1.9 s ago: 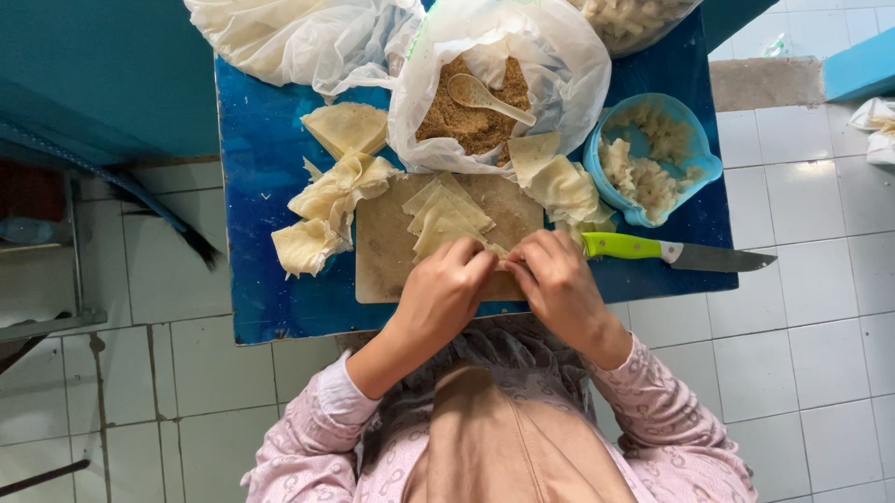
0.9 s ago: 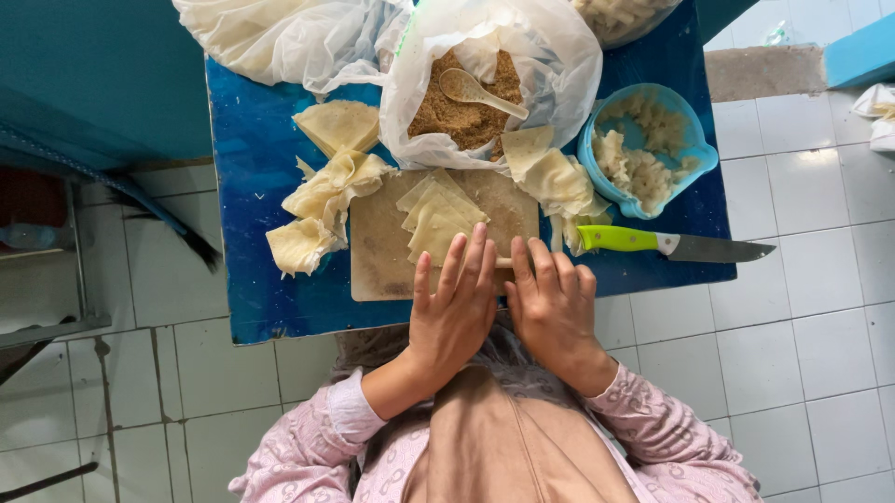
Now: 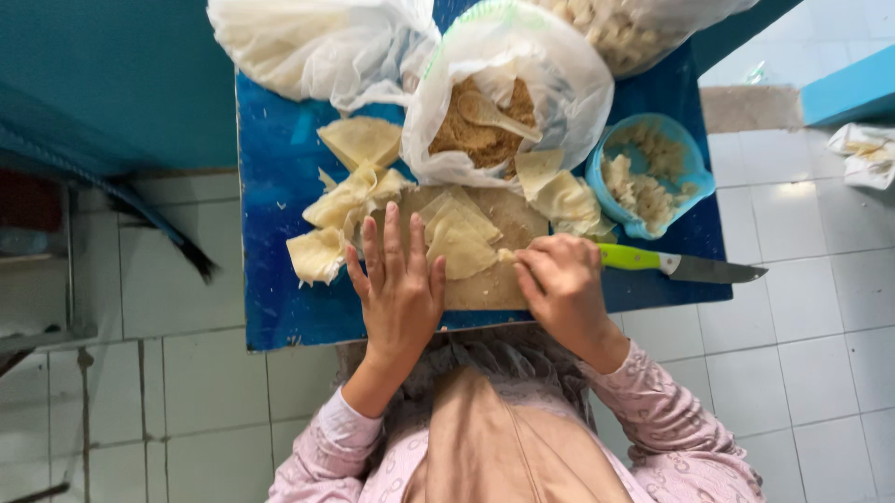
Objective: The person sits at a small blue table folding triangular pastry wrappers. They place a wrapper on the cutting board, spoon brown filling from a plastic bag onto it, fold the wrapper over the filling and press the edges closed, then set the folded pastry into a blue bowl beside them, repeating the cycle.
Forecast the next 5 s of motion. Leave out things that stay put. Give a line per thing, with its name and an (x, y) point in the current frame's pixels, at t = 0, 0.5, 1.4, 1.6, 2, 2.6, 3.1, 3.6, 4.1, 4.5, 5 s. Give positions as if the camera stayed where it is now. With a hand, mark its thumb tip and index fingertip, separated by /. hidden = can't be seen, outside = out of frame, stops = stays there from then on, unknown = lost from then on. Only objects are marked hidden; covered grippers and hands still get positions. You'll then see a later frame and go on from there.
translucent plastic spoon: (492, 116) (492, 116) (495, 117) (487, 113) (485, 110) (542, 172) (529, 274) (542, 244) (467, 112) stops
triangular pastry wrapper: (463, 249) (463, 249) (512, 268) (517, 265) (516, 266) (516, 264) (505, 267) (508, 268) (502, 264) stops
left hand: (440, 259)/(414, 220) (430, 259)/(421, 235) (477, 276)/(465, 264) (496, 281)/(483, 273) (501, 284)/(486, 272) (499, 274)/(490, 267) (484, 287)/(480, 269) (491, 277)/(486, 253) (495, 279)/(492, 273) (493, 279)/(485, 266) (492, 283)/(492, 265)

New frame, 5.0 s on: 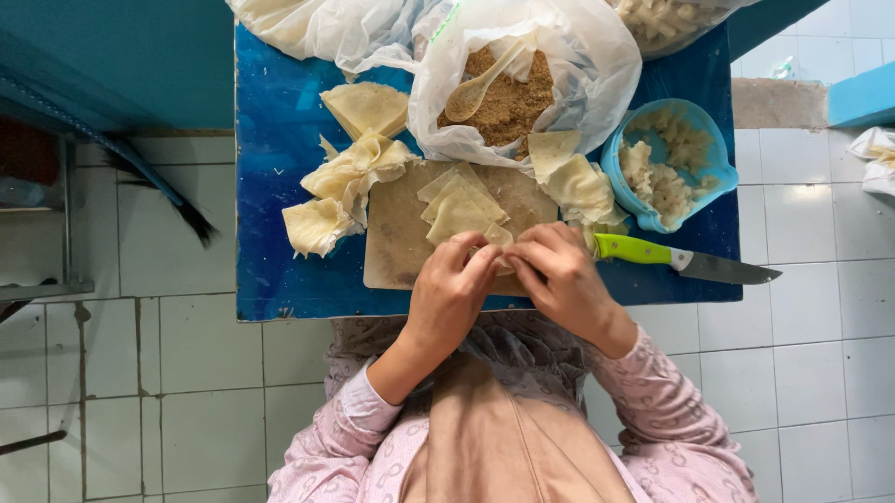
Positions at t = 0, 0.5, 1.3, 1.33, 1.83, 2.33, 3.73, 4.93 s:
triangular pastry wrapper: (461, 217) (461, 217) (461, 217) (461, 217) (461, 217) (461, 217) (461, 217) (512, 244)
left hand: (493, 268)/(495, 250) (486, 281)/(492, 259) (486, 272)/(490, 254) (486, 272)/(489, 255) (492, 284)/(494, 271) (485, 279)/(495, 237) (425, 210)/(417, 205) (484, 252)/(482, 243)
right hand: (515, 265)/(509, 252) (515, 260)/(519, 253) (515, 264)/(513, 251) (516, 265)/(514, 253) (519, 279)/(521, 269) (529, 281)/(520, 242) (530, 213)/(519, 197) (521, 76)/(519, 74)

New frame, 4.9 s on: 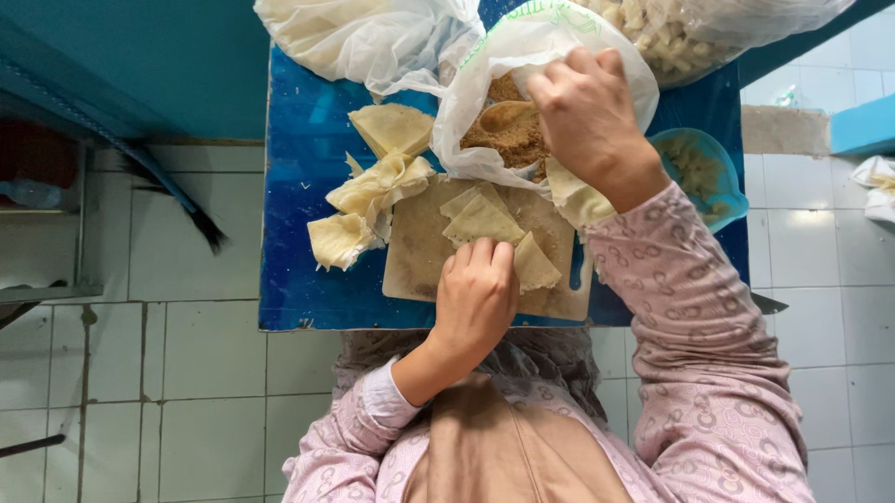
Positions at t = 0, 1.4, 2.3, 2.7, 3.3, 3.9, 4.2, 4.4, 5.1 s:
translucent plastic spoon: (510, 113) (531, 276) (513, 126) stops
triangular pastry wrapper: (533, 264) (521, 271) (521, 267) (519, 267) (519, 261) (519, 263) (520, 282) stops
left hand: (506, 271)/(504, 262) (498, 283)/(490, 251) (509, 283)/(502, 275) (506, 285)/(508, 260) (505, 293)/(508, 278) (506, 292)/(505, 281) (512, 292)/(502, 288) (498, 303)/(503, 288) (508, 319)/(509, 275)
right hand: (546, 105)/(544, 103) (573, 308)/(561, 293) (542, 276)/(546, 269) (526, 282)/(529, 268) (530, 281)/(540, 280) (530, 292)/(532, 282) (531, 296)/(536, 290) (531, 302)/(531, 291) (521, 307)/(527, 288)

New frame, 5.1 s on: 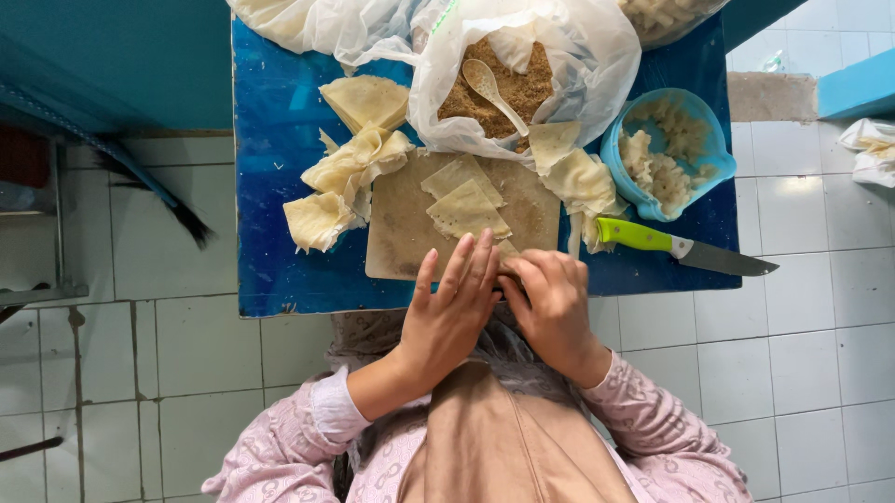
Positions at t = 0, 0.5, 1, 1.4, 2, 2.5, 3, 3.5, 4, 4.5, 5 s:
translucent plastic spoon: (491, 92) (491, 92) (491, 92) (491, 92) (491, 92) (491, 92) (493, 80) (505, 94) (529, 230) (527, 248) (547, 216)
triangular pastry wrapper: (505, 258) (502, 263) (502, 257) (505, 231) hidden hidden hidden hidden hidden hidden hidden
triangular pastry wrapper: (467, 214) (467, 214) (467, 214) (467, 214) (467, 214) (489, 243) (506, 245) (495, 245) (495, 248) (499, 244) (503, 244)
left hand: (493, 291)/(491, 246) (485, 294)/(492, 265) (481, 270)/(477, 226) (445, 211)/(430, 170) (425, 224)/(433, 188) (429, 214)/(432, 182) (488, 247)/(476, 239) (475, 243)/(469, 220) (466, 248)/(459, 228) (473, 247)/(466, 219) (480, 247)/(476, 222)
right hand: (505, 278)/(510, 259) (505, 287)/(504, 263) (509, 282)/(511, 253) (511, 245)/(512, 231) (576, 99)/(588, 90) (530, 270)/(514, 252) (504, 100)/(514, 96) (537, 97)/(538, 96) (579, 239)/(577, 236) (565, 273)/(568, 266) (588, 230)/(591, 224)

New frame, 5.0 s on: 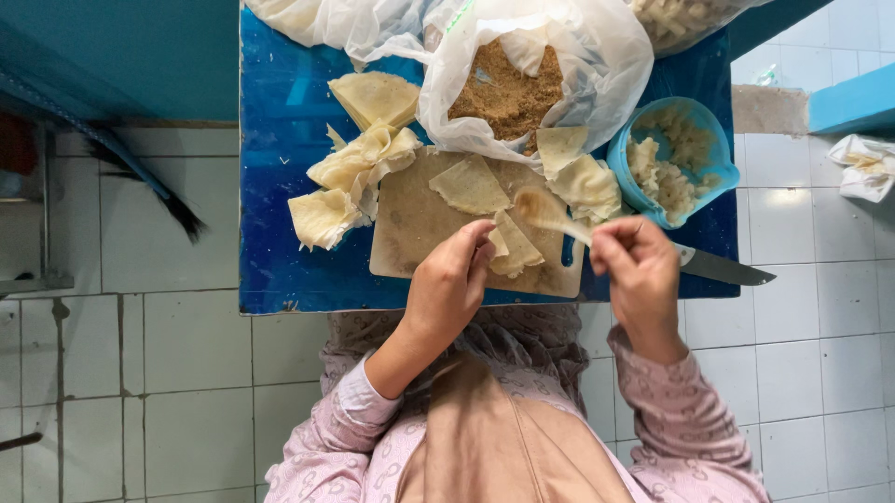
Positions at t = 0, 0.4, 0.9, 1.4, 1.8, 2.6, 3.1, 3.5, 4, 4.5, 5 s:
translucent plastic spoon: (555, 219) (490, 72) stops
triangular pastry wrapper: (515, 246) (513, 244) (512, 245) (500, 241) (499, 233) (499, 235) (498, 237) (503, 235) (502, 233) (503, 231) (497, 236)
left hand: (491, 248)/(488, 222) (501, 245)/(493, 240) (500, 248)/(492, 245) (477, 267)/(485, 239) (481, 257)/(488, 231) (486, 250)/(489, 226) (475, 274)/(484, 247) (482, 260)/(488, 247) (486, 261)/(485, 248) (478, 259)/(487, 243) (485, 256)/(481, 249)
right hand: (598, 235)/(601, 229) (571, 140)/(574, 99) (530, 259)/(540, 255) (515, 252)/(512, 241) (507, 258)/(502, 242) (501, 254)/(508, 247) (517, 277)/(506, 252) (514, 250)/(519, 247) (508, 251)/(510, 245) (506, 252)/(509, 243) (503, 265)/(501, 250)

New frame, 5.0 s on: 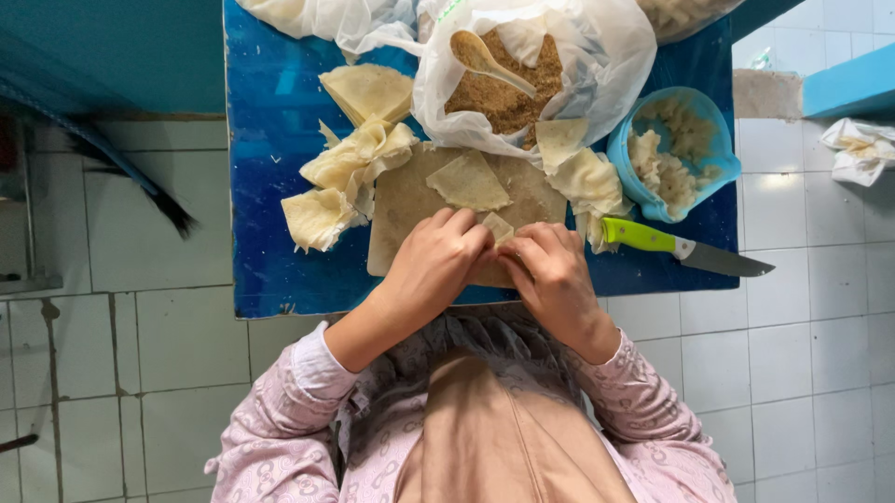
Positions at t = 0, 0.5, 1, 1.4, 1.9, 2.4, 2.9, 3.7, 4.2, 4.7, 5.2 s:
translucent plastic spoon: (489, 64) (489, 64) (489, 64) (489, 64) (489, 64) (489, 64) (489, 64) (489, 64) (487, 78) (527, 81) (535, 98)
triangular pastry wrapper: (498, 233) (496, 229) (500, 226) (497, 257) (502, 258) (489, 239) hidden hidden hidden hidden hidden
triangular pastry wrapper: (468, 182) (468, 182) (468, 182) (468, 182) (468, 182) (468, 182) (468, 182) (481, 220) (478, 238) stops
left hand: (487, 255)/(482, 248) (480, 257)/(487, 241) (487, 255)/(498, 234) (483, 284)/(490, 255) (493, 275)/(497, 225) (428, 209)/(409, 154) (446, 189)/(431, 173) (469, 223)/(465, 197) (454, 238)/(448, 207) (450, 240)/(444, 209) (447, 244)/(436, 208)
right hand: (505, 264)/(503, 249) (506, 251)/(507, 238) (513, 251)/(507, 233) (509, 282)/(506, 256) (508, 279)/(512, 239) (495, 251)/(492, 225) outside (518, 224)/(512, 217) (502, 89)/(512, 79) (543, 75)/(545, 75) (561, 89)/(561, 87)

